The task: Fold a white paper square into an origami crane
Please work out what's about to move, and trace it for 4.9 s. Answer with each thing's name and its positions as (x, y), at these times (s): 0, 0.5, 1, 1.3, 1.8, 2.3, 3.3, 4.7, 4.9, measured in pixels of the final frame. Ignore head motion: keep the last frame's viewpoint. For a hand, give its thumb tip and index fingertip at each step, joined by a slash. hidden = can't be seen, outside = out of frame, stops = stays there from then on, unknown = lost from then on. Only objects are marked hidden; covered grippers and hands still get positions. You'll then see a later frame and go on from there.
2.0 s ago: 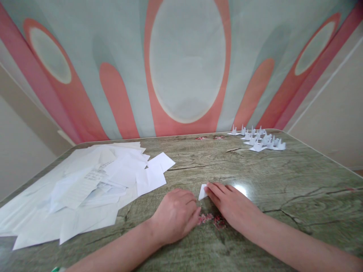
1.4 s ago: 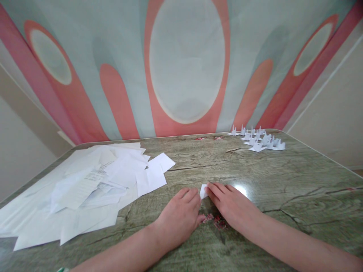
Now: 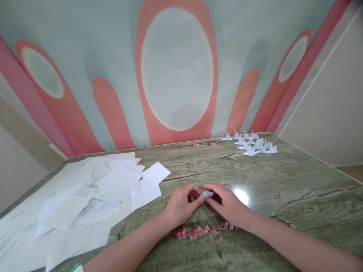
small folded white origami paper: (206, 195) (204, 189) (202, 189) (203, 192) (203, 194) (200, 200) (196, 201) (201, 197) (200, 195)
left hand: (202, 200)/(202, 198) (205, 198)/(201, 203) (204, 196)/(199, 202) (206, 209)/(204, 214) (205, 209)/(199, 215) (196, 196)/(195, 199) (194, 193)/(192, 197) (197, 198)/(194, 200) (196, 194)/(193, 194)
right hand: (207, 199)/(201, 191) (206, 191)/(206, 197) (202, 193)/(202, 196) (201, 195)/(206, 201) (202, 199)/(203, 204) (201, 199)/(201, 200) (201, 198)/(201, 203) (204, 191)/(206, 198) (204, 191)/(204, 195)

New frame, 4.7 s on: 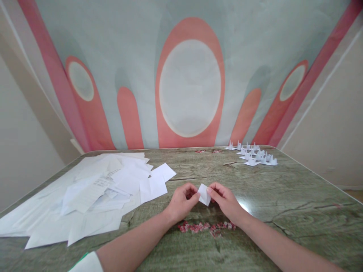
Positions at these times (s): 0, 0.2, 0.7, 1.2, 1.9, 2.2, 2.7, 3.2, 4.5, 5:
small folded white origami paper: (204, 194) (203, 193) (203, 193) (202, 192) (200, 191) stops
left hand: (201, 194)/(198, 197) (200, 192)/(197, 192) (199, 191)/(201, 191) (202, 197)/(205, 188) (201, 195)/(203, 186) (201, 195)/(203, 187) (200, 194)/(204, 185) stops
right hand: (208, 189)/(208, 196) (207, 189)/(207, 194) (208, 190)/(207, 188) (209, 188)/(207, 189) (206, 196)/(205, 186) (206, 195)/(205, 187) (204, 197)/(204, 185) (205, 194)/(204, 183) (210, 186)/(206, 188) (209, 186)/(206, 188)

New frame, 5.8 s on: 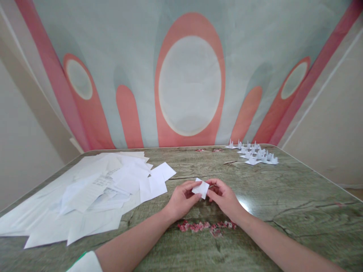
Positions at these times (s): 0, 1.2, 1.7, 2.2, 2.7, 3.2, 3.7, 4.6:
small folded white origami paper: (201, 188) (202, 197) (203, 200) (203, 199) (203, 200) (201, 204) (196, 201) (195, 201)
left hand: (202, 196)/(204, 184) (199, 199)/(202, 194) (201, 199)/(203, 193) (200, 199)/(202, 195) (201, 198)/(203, 192) (203, 201)/(201, 195) (195, 197)/(198, 195) (193, 207)/(198, 196)
right hand: (206, 191)/(205, 185) (204, 201)/(202, 188) (206, 205)/(201, 188) (204, 204)/(201, 185) (204, 207)/(199, 186) (204, 199)/(198, 189) (203, 201)/(199, 197) (203, 202)/(197, 197)

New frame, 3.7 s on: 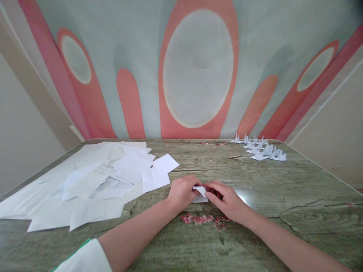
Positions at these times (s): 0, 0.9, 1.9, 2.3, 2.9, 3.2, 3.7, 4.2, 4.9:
left hand: (198, 190)/(202, 188) (196, 199)/(202, 189) (198, 198)/(203, 189) (199, 198)/(203, 188) (200, 198)/(203, 189) (200, 199)/(204, 191) (198, 197)/(204, 189) (200, 190)/(204, 189) (206, 202)/(202, 189)
right hand: (208, 194)/(203, 190) (207, 195)/(201, 190) (205, 195)/(201, 189) (203, 194)/(201, 189) (203, 193)/(202, 191) (203, 193)/(202, 192) (204, 193)/(199, 192) (204, 192)/(202, 197) (206, 191)/(204, 198)

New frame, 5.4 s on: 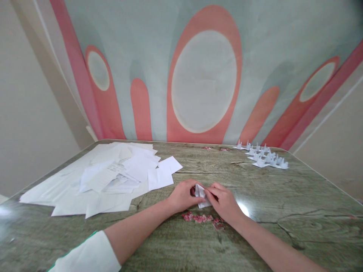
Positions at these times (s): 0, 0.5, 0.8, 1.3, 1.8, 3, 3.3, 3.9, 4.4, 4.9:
left hand: (204, 201)/(204, 190) (205, 201)/(204, 193) (205, 200)/(204, 193) (204, 199)/(205, 193) (203, 197)/(197, 193) (202, 196)/(198, 190) (204, 198)/(201, 192) (202, 192)/(202, 194) (202, 193)/(203, 196) (203, 195)/(202, 198)

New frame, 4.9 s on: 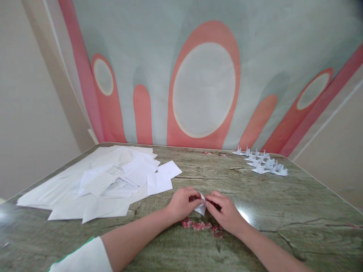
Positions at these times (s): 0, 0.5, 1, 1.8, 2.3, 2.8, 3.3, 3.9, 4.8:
left hand: (202, 201)/(202, 204) (202, 204)/(197, 194) (202, 210)/(202, 191) (200, 206)/(202, 192) (200, 206)/(202, 192) (203, 203)/(205, 197) (202, 202)/(203, 203) (207, 229)/(204, 209) (210, 234)/(204, 212)

